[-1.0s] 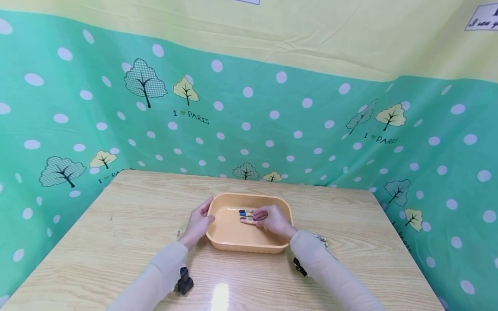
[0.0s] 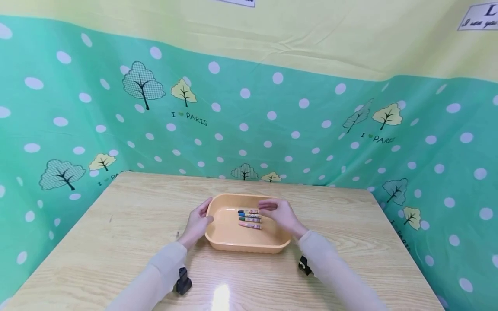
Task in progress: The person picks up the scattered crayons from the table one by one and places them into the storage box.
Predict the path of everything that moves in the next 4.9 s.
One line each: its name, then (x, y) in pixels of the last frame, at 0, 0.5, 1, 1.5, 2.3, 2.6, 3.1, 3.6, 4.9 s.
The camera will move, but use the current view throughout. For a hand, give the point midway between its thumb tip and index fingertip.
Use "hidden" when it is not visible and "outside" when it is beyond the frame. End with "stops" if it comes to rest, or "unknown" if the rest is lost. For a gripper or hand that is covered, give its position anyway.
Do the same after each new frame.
purple crayon: hidden (313, 235) (313, 235) (311, 234) (311, 232) (312, 231) (314, 213) (281, 206) (248, 221)
right hand: (257, 210) (291, 208) (316, 227) (314, 236) (313, 234) (313, 233) (317, 215) (283, 208) (249, 221)

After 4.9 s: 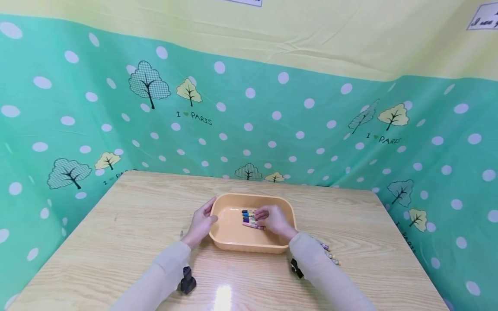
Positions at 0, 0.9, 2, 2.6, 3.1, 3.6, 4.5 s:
blue crayon: (324, 246) hidden (315, 241) (315, 239) (317, 227) (287, 215) (251, 224)
right hand: (253, 221) (264, 210) (314, 241) (314, 240) (317, 228) (286, 217) (250, 226)

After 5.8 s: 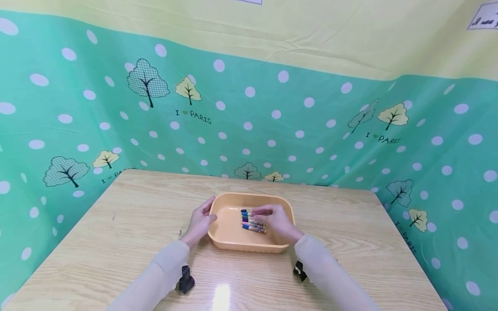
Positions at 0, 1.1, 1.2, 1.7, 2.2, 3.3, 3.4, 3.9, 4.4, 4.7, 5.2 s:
yellow crayon: (319, 252) (319, 252) (319, 252) (318, 251) (317, 248) (304, 220) (297, 220) (264, 220) (251, 225) (252, 229) (253, 232)
right hand: (250, 216) (318, 241) (318, 244) (317, 249) (316, 247) (303, 221) (296, 220) (263, 221) (250, 226) stops

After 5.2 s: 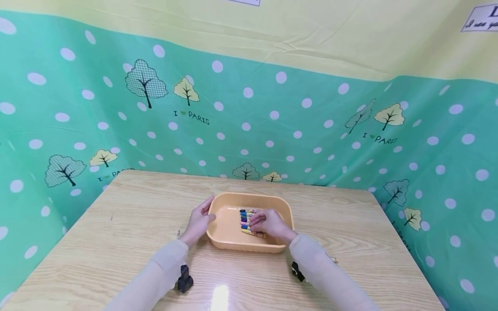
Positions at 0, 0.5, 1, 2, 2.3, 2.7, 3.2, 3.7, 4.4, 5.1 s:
orange crayon: (323, 259) (323, 259) (323, 259) (323, 259) (323, 259) (322, 257) (319, 241) (290, 226) (251, 223) (253, 241)
right hand: (247, 227) (248, 217) (279, 216) (320, 256) (321, 259) (323, 259) (321, 246) (291, 229) (252, 226) (251, 233)

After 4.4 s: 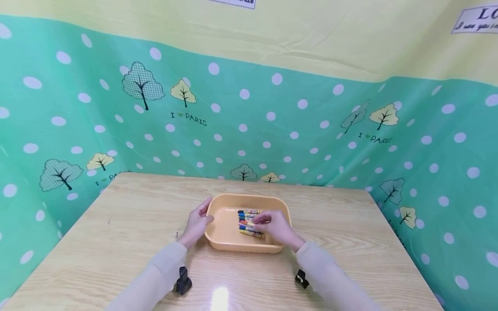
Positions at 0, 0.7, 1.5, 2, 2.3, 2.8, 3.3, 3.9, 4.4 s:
orange crayon: (249, 224) (251, 241) stops
bright pink crayon: (318, 271) (318, 271) (318, 271) (318, 271) (318, 271) (316, 270) (313, 256) (267, 221) (249, 229)
right hand: (250, 227) (249, 233) (260, 219) (306, 241) (318, 262) (315, 274) (314, 259) (268, 226) (249, 233)

